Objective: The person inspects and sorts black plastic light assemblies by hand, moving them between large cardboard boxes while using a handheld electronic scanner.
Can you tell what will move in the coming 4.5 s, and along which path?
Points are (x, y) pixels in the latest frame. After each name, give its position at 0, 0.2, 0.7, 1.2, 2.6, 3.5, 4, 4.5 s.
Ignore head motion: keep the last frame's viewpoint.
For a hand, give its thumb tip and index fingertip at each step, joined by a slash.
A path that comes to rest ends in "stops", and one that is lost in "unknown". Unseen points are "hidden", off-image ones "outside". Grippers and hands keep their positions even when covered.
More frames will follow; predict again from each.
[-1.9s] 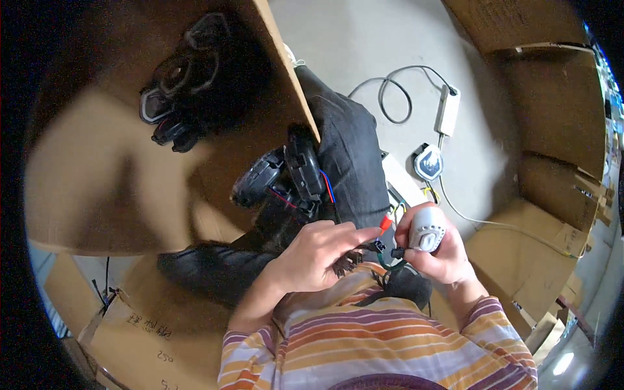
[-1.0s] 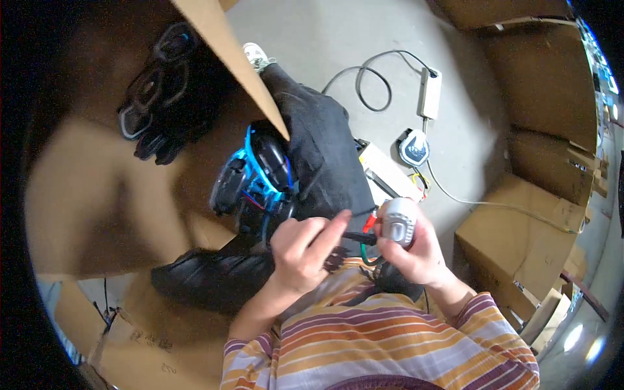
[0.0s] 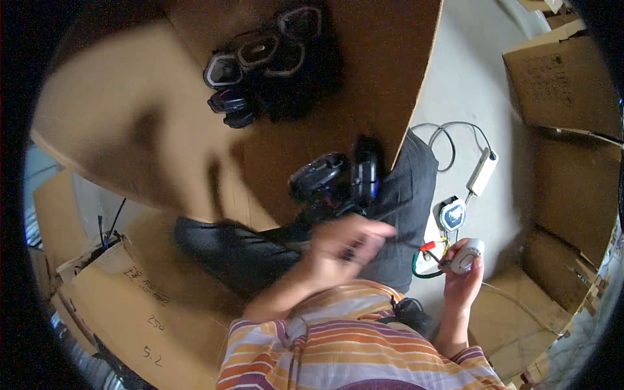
white handheld tester switch with wires: (466, 256) (462, 248) (457, 231) (451, 224) (443, 249) (446, 276) (444, 284) (424, 294)
bunch of black wired light assemblies: (339, 183) (303, 168) (245, 151) (245, 149) (246, 161) (333, 205) (345, 209) (348, 210)
left hand: (366, 245)/(380, 237) (207, 202)/(237, 204) (283, 103)/(277, 105) (306, 108)/(307, 105) (248, 160)/(245, 140) (358, 240)/(365, 236) (385, 305)/(394, 298) (381, 308)/(388, 301)
right hand: (478, 257)/(458, 248) (475, 247)/(455, 241) (467, 227)/(449, 226) (463, 214)/(444, 219) (436, 261)/(436, 249) (434, 288)/(437, 270) (426, 302)/(428, 279) (415, 309)/(416, 285)

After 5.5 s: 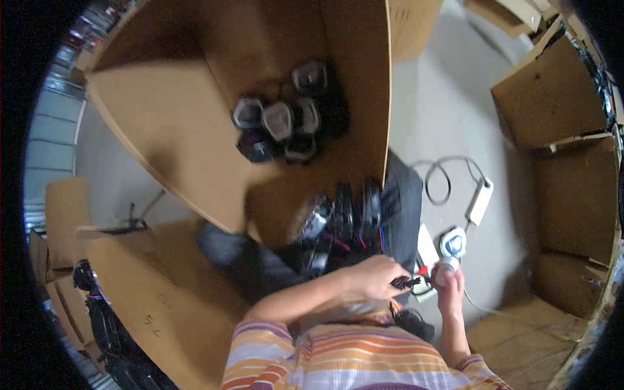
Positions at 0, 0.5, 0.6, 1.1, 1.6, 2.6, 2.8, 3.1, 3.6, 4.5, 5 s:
white handheld tester switch with wires: (447, 270) (443, 269) (441, 269) (441, 246) (422, 232) (418, 235) (419, 240) (416, 243) (431, 237) (431, 267) (418, 258)
bunch of black wired light assemblies: (339, 222) (352, 271) (386, 299) hidden (119, 362) (114, 346) (123, 367) (138, 381) (132, 380) hidden hidden
left hand: (406, 290)/(405, 283) (386, 267)/(375, 256) (355, 307)/(346, 282) unknown
right hand: (450, 271)/(444, 263) (435, 283)/(441, 267) (431, 284)/(437, 267) (432, 260)/(436, 239) (418, 251)/(419, 220) (411, 251)/(409, 227) (412, 256)/(410, 238) (411, 259)/(408, 245) (425, 255)/(422, 231) (425, 280)/(426, 261) (411, 269)/(413, 254)

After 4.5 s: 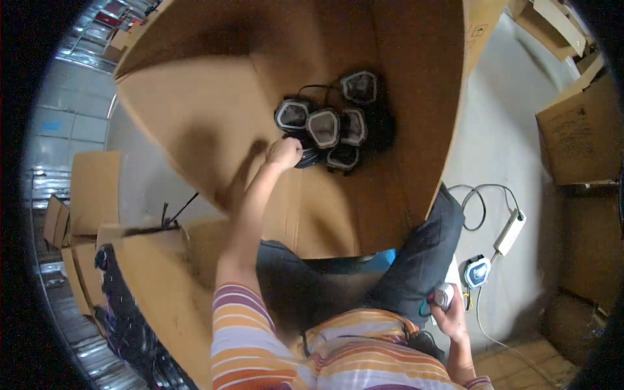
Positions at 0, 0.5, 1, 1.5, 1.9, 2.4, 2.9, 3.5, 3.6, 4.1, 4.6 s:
white handheld tester switch with wires: (443, 296) (431, 285) (426, 281) (430, 288) (442, 279) (461, 282) (444, 294) (447, 287) (448, 287) (423, 280) (418, 270)
bunch of black wired light assemblies: (304, 151) (302, 151) (320, 192) (390, 202) (384, 210) (398, 220) (395, 229) (385, 237) (383, 235) (322, 177) (318, 188)
left hand: (300, 152)/(301, 152) (308, 151)/(306, 150) (319, 179)/(323, 178) (389, 237)/(399, 234) (401, 259)/(412, 256) (398, 282)/(411, 278) (393, 292)/(404, 289) (392, 297)/(398, 294) (382, 282)/(386, 280) (299, 165)/(305, 166) (296, 151)/(300, 151)
right hand: (434, 308)/(439, 289) (422, 296)/(428, 281) (421, 291)/(422, 275) (420, 299)/(425, 280) (426, 292)/(431, 270) (441, 298)/(446, 273) (434, 307)/(439, 282) (439, 294)/(441, 277) (442, 292)/(445, 274) (418, 288)/(422, 270) (412, 281)/(416, 265)

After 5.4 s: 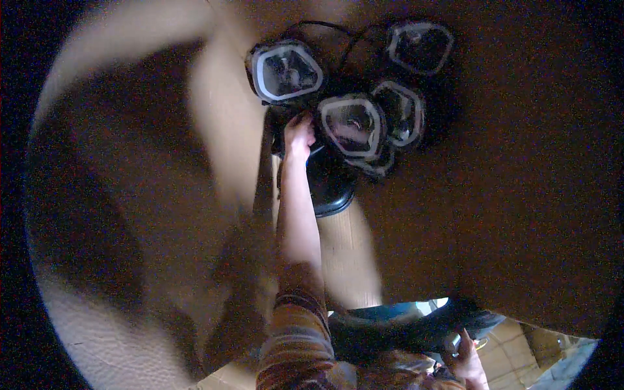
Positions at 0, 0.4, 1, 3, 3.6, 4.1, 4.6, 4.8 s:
white handheld tester switch with wires: (452, 341) (451, 338) (450, 338) (475, 384) (488, 382) (477, 369) (464, 362) (466, 363)
bunch of black wired light assemblies: (327, 185) (335, 180) (334, 171) (459, 357) (433, 348) (419, 374) (371, 211) (365, 189)
left hand: (308, 117)/(308, 119) (331, 113)/(333, 127) (321, 110)/(325, 111) outside outside/(459, 389) outside/(403, 378) (430, 142)/(432, 141) (434, 97)/(434, 95)
right hand: (445, 353)/(449, 331) (440, 351)/(447, 329) (436, 351)/(447, 326) outside/(473, 380) (487, 388)/(485, 371) (463, 378)/(474, 363) (453, 370)/(463, 354) (451, 372)/(463, 357)

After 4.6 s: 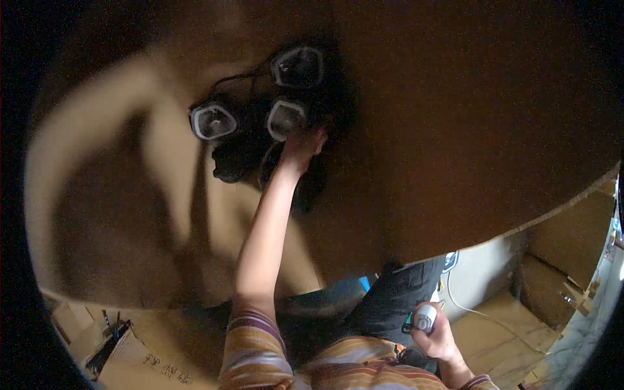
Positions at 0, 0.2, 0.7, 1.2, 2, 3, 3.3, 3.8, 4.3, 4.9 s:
white handheld tester switch with wires: (424, 319) (429, 323) (425, 325) (421, 327) (427, 329) (431, 337) (431, 338) (437, 335) (443, 315) (429, 294)
bunch of black wired light assemblies: (293, 180) (296, 177) (296, 174) (320, 170) (359, 257) (378, 287) (374, 285) (364, 279) (338, 239) (291, 188)
left hand: (327, 121)/(332, 122) (339, 97)/(340, 96) (339, 127)/(333, 118) (348, 193)/(346, 176) (387, 304)/(403, 297) (383, 337)/(412, 324) (391, 340)/(415, 327) (393, 340)/(412, 324) (300, 255)/(326, 251) (269, 118)/(272, 121)
right hand: (414, 331)/(419, 310) (415, 336)/(422, 316) (414, 339)/(420, 319) (409, 340)/(415, 317) (414, 342)/(419, 324) (413, 349)/(424, 329) (417, 349)/(427, 329) (438, 342)/(428, 324) (455, 317)/(434, 306) (434, 293)/(423, 290)

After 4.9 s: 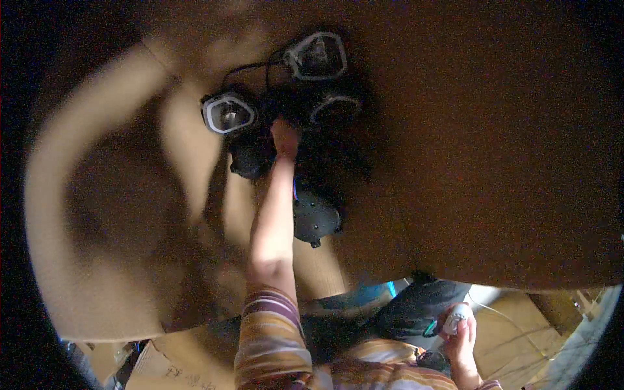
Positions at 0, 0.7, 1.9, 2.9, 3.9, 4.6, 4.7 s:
white handheld tester switch with wires: (455, 319) (443, 307) (427, 338) (405, 374) (461, 329) (462, 325) (454, 326)
bunch of black wired light assemblies: (317, 190) (291, 179) (314, 235) (360, 317) (347, 341) hidden hidden
left hand: (290, 112)/(293, 116) (295, 116)/(295, 116) (333, 270)/(337, 270) (375, 376)/(375, 375) (393, 370)/(393, 365) unknown
right hand: (461, 320)/(450, 311) (451, 305)/(440, 293) (415, 352)/(421, 330) (404, 381)/(402, 367) (456, 339)/(458, 318) (461, 333)/(460, 313) (456, 334)/(455, 312)

